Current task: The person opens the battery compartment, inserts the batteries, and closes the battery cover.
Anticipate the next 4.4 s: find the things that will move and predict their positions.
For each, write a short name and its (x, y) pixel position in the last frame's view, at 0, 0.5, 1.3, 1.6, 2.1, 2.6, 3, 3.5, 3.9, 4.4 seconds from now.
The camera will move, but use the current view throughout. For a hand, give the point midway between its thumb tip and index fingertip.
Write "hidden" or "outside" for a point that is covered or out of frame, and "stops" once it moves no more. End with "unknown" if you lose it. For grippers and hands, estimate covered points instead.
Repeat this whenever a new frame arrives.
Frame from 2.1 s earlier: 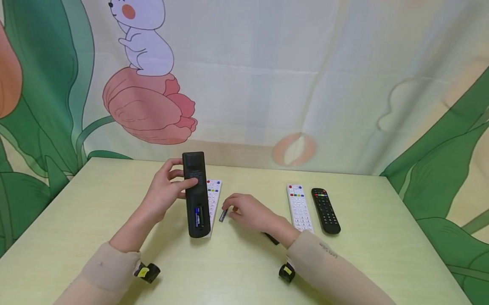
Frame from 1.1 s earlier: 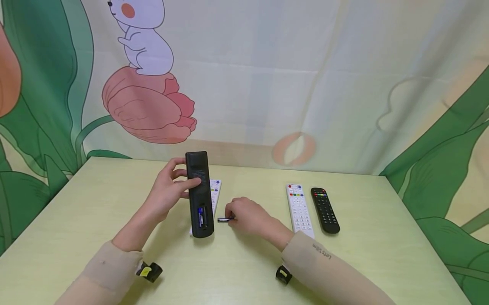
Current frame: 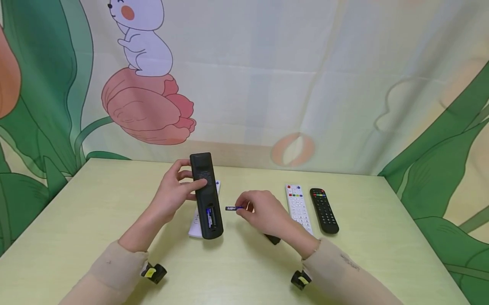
long black remote control: (206, 196) (211, 195) (216, 195) (215, 192) (214, 191) (217, 190) (219, 190) stops
left hand: (201, 170) (204, 171) (206, 172) (205, 171) (204, 169) (207, 168) (209, 168) stops
right hand: (232, 204) (232, 207) (230, 210) (229, 210) (230, 208) (232, 206) (231, 199) (234, 197) (234, 197) (249, 207)

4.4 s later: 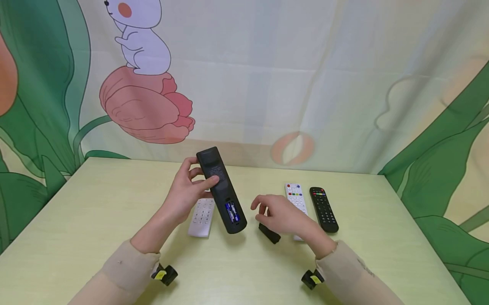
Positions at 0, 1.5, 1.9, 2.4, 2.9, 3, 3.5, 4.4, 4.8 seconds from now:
long black remote control: (222, 190) (224, 192) (224, 193) (224, 193) (227, 196) (227, 196) (230, 197) (233, 193) (233, 192)
black battery cover: (269, 233) (265, 234) (260, 220) (252, 214) (243, 219) (241, 219) (241, 219) (243, 215) (243, 214)
right hand: (248, 206) (253, 218) (251, 207) (246, 202) (239, 205) (238, 206) (237, 206) (240, 195) (240, 196)

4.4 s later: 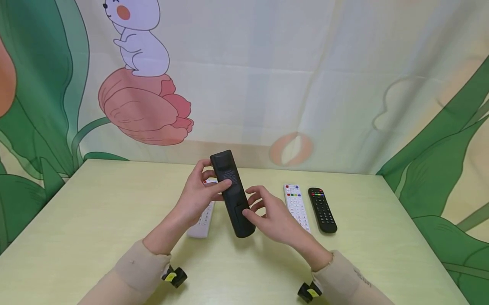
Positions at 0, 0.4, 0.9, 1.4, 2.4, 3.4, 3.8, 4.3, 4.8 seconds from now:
long black remote control: (232, 194) (232, 193) (229, 191) (233, 189) (233, 188) (232, 199) (230, 203) (229, 207) hidden
left hand: (222, 171) (221, 170) (218, 169) (222, 169) (225, 168) (232, 177) (232, 182) (232, 186) unknown
right hand: (239, 196) (239, 197) (237, 201) (236, 203) (235, 203) (244, 205) (243, 208) (243, 210) unknown

